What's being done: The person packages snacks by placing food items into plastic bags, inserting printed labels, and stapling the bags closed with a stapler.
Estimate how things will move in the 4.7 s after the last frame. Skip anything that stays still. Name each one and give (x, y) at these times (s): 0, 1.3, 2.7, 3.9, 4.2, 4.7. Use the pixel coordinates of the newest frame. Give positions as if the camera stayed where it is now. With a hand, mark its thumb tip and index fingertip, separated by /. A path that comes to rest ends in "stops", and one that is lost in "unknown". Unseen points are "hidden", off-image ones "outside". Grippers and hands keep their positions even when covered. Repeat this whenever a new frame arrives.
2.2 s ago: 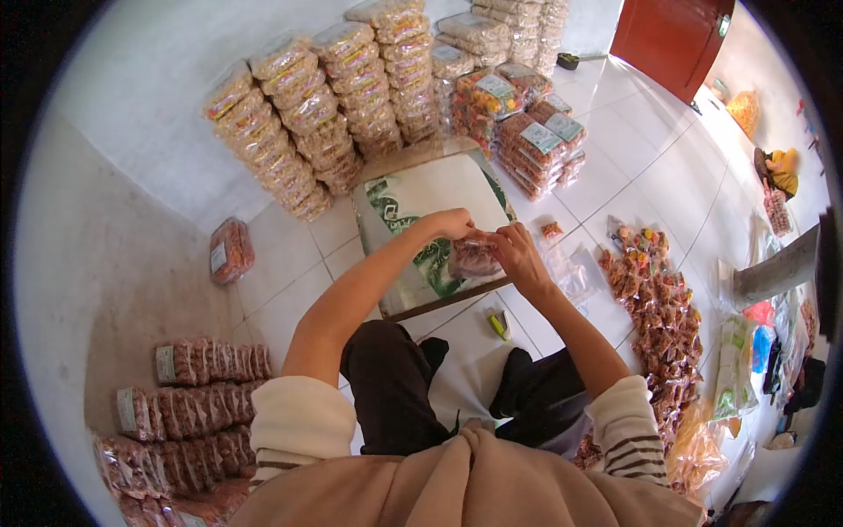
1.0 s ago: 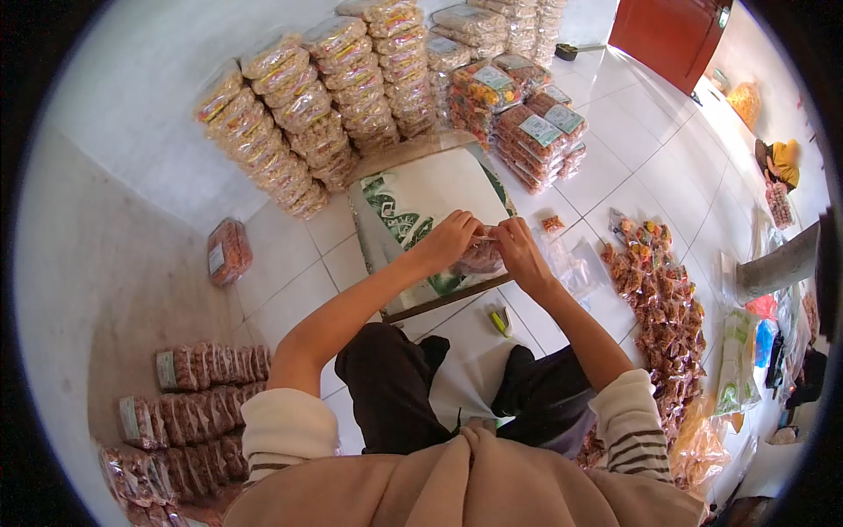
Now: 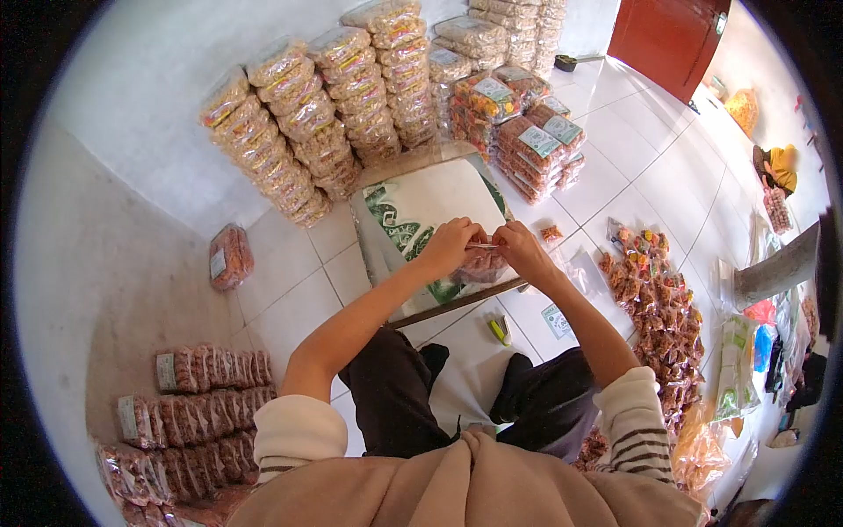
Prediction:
labeled bag of brown snacks: (482, 261) (477, 228) (482, 251) stops
yellow-green stapler: (499, 329) (499, 329) (511, 315) (511, 322) (504, 326) (504, 326)
left hand: (478, 251)/(479, 242) (475, 264)/(468, 257) (485, 289)/(483, 289) stops
right hand: (499, 245)/(496, 243) (490, 259)/(486, 254) (496, 325)/(511, 313) (509, 322)/(523, 325) (513, 315)/(525, 311) (493, 290)/(492, 280)

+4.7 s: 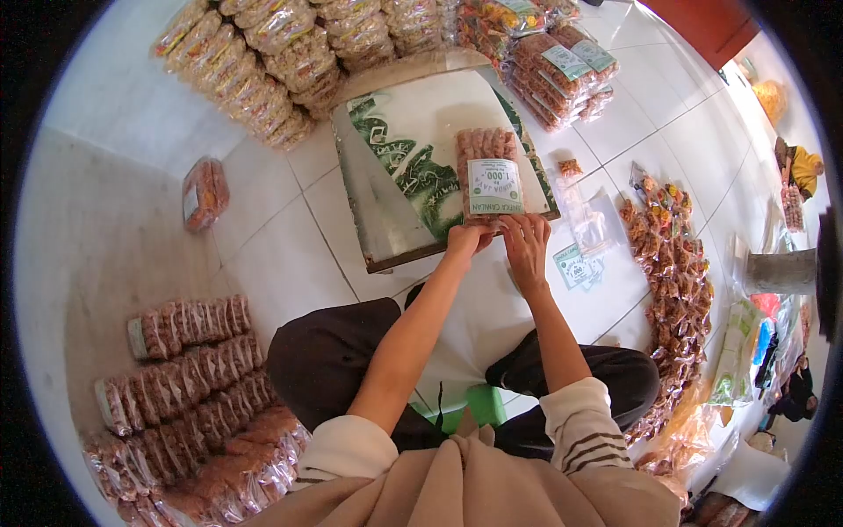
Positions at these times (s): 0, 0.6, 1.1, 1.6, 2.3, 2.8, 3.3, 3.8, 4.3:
yellow-green stapler: (518, 278) (518, 278) (518, 278) (518, 278) (519, 271) (533, 266) (508, 254) (507, 245) (507, 241)
right hand: (506, 230)/(506, 218) (507, 233)/(502, 223) (505, 242)/(500, 229) (505, 241)/(499, 229) (511, 273)/(531, 265) (542, 252)/(541, 246) (516, 227)/(502, 238) (509, 218)/(501, 230) (508, 215)/(501, 223)

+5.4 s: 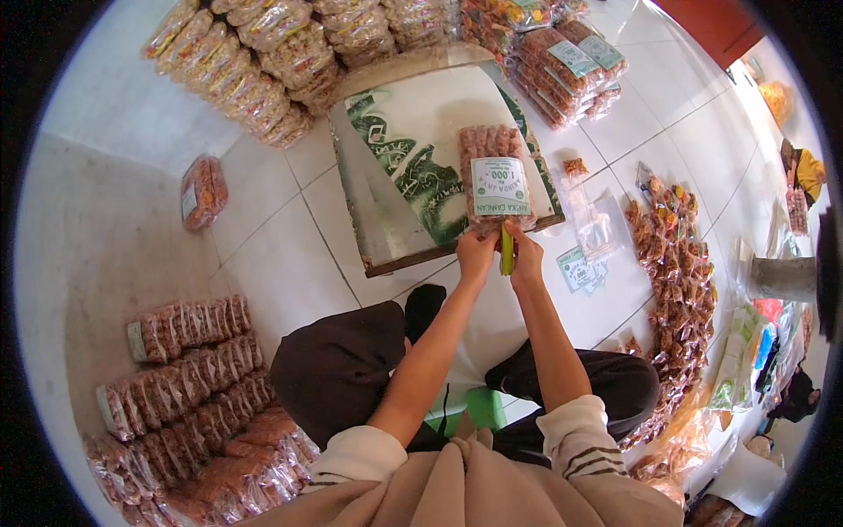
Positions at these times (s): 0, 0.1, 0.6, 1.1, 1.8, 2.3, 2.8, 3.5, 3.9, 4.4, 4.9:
labeled bag of brown snacks: (497, 178) (497, 178) (499, 179) (499, 180) (498, 182) (496, 197) (642, 193) (608, 152) (602, 160) (592, 147) (605, 162)
yellow-green stapler: (507, 249) (506, 249) (507, 254) (547, 266) (529, 275) stops
small brown snack packet: (574, 169) (574, 169) (574, 169) (574, 169) (574, 169) (574, 169) hidden hidden hidden (562, 169) (607, 191)
left hand: (492, 231)/(493, 230) (492, 232)/(492, 231) (507, 224)/(503, 228) (497, 229)/(495, 229) (497, 234)/(479, 232) (490, 187)/(477, 192) (648, 193)/(615, 171) (607, 155)/(579, 148) (600, 175)/(577, 159) (574, 185)/(563, 160) (611, 180)/(593, 170)
right hand: (508, 224)/(503, 228) (508, 224)/(504, 228) (515, 225)/(508, 231) (553, 244)/(540, 252) (563, 237)/(572, 227) (512, 190)/(509, 200) (689, 217)/(648, 194) (634, 171)/(633, 166) (622, 169)/(624, 164) (588, 167)/(602, 145) (605, 188)/(607, 181)

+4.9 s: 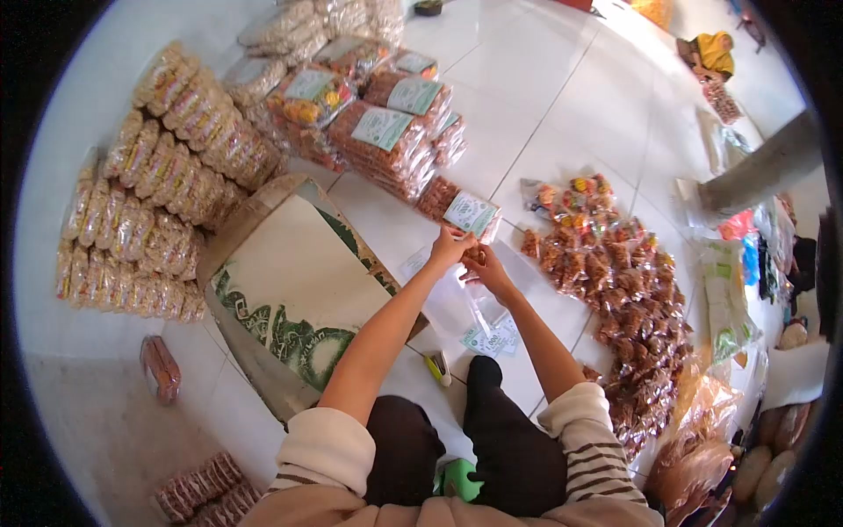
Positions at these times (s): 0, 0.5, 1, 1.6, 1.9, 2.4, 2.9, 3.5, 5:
small brown snack packet: (474, 254) (582, 324) stops
clear plastic bag: (490, 292) (490, 292) (490, 292) (484, 278) (412, 239) (323, 347) (338, 358) (341, 372) (221, 235)
left hand: (476, 237)/(456, 234) (572, 348)/(573, 316) (491, 314)/(487, 297) (483, 281)/(484, 279) (413, 282)/(416, 269) (221, 386)/(206, 375) (254, 359)/(241, 349) (300, 383)/(270, 381) (180, 385)/(167, 381)
right hand: (466, 257)/(471, 243) (573, 328)/(585, 319) (512, 335)/(520, 313) (519, 303)/(515, 298) (491, 321)/(530, 273) (324, 350)/(313, 345) (313, 369)/(315, 355) (319, 387)/(326, 378) (248, 352)/(221, 352)

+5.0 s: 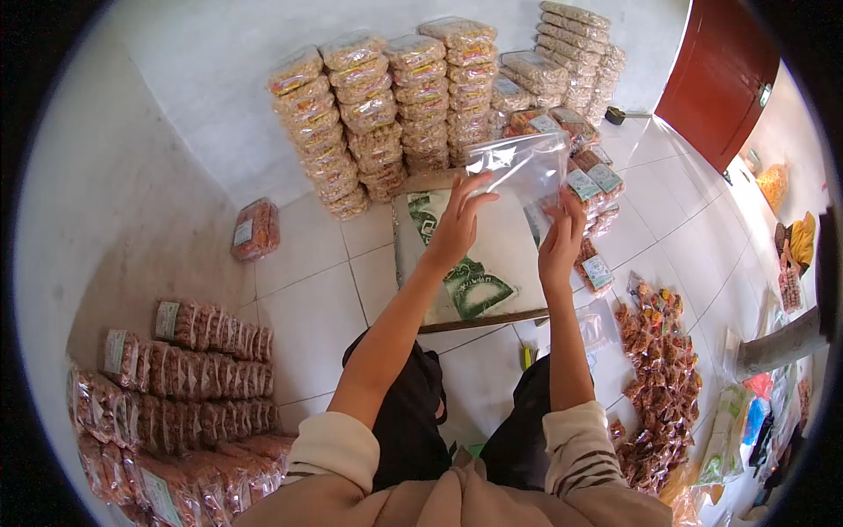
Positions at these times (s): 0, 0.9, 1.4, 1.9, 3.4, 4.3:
clear plastic bag: (520, 169) (524, 256) (500, 256) stops
bunch of small brown snack packets: (612, 431) (612, 431) (612, 431) (608, 435) (594, 297) (528, 287)
left hand: (473, 210)/(496, 196) (531, 306)/(533, 278) (648, 411)/(655, 400) (599, 440)/(608, 421) (589, 273)/(601, 292) (481, 292)/(478, 277)
right hand: (554, 223)/(548, 211) (547, 308)/(555, 290) (670, 435)/(675, 426) (603, 454)/(612, 445) (583, 323)/(612, 289) (516, 289)/(531, 278)

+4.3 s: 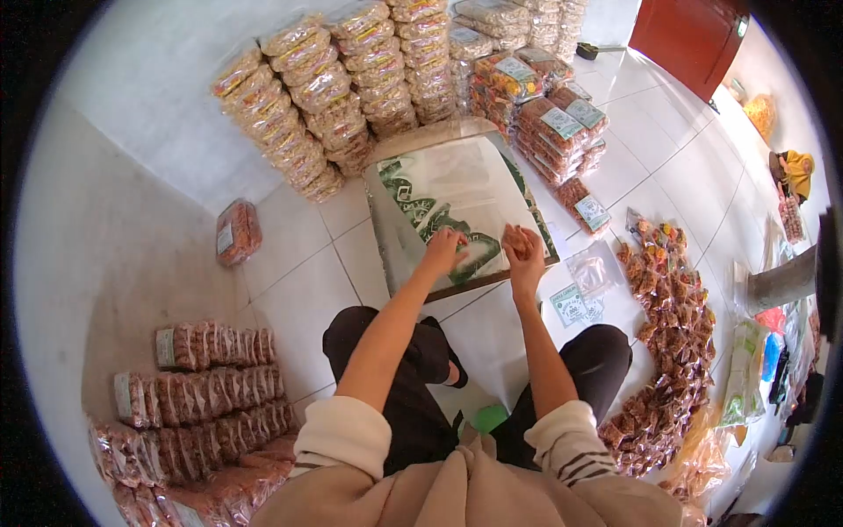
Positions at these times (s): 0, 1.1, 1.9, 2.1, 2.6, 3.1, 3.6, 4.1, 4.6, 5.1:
clear plastic bag: (474, 217) (498, 237) (500, 235) (491, 242) (480, 243) (486, 243) (480, 245) (480, 230) (481, 235) (466, 235)
bunch of small brown snack packets: (518, 241) (517, 253) (500, 252) (487, 249) (483, 254) (484, 238) (472, 242) (481, 214) (475, 221) (461, 210)
left hand: (470, 253)/(464, 237) (500, 260)/(498, 255) (506, 268)/(482, 229) (488, 262)/(461, 224) (475, 248)/(452, 226) (484, 271)/(469, 229) (476, 246)/(447, 215) (473, 279)/(481, 231) (473, 245)/(453, 214) (470, 253)/(457, 218)
right hand: (504, 245)/(519, 231) (517, 253)/(518, 250) (505, 258)/(508, 237) (485, 261)/(490, 240) (476, 259)/(483, 239) (479, 241)/(491, 218) (471, 258)/(483, 227) (480, 219)/(490, 197) (472, 227)/(481, 205) (461, 215)/(465, 196)

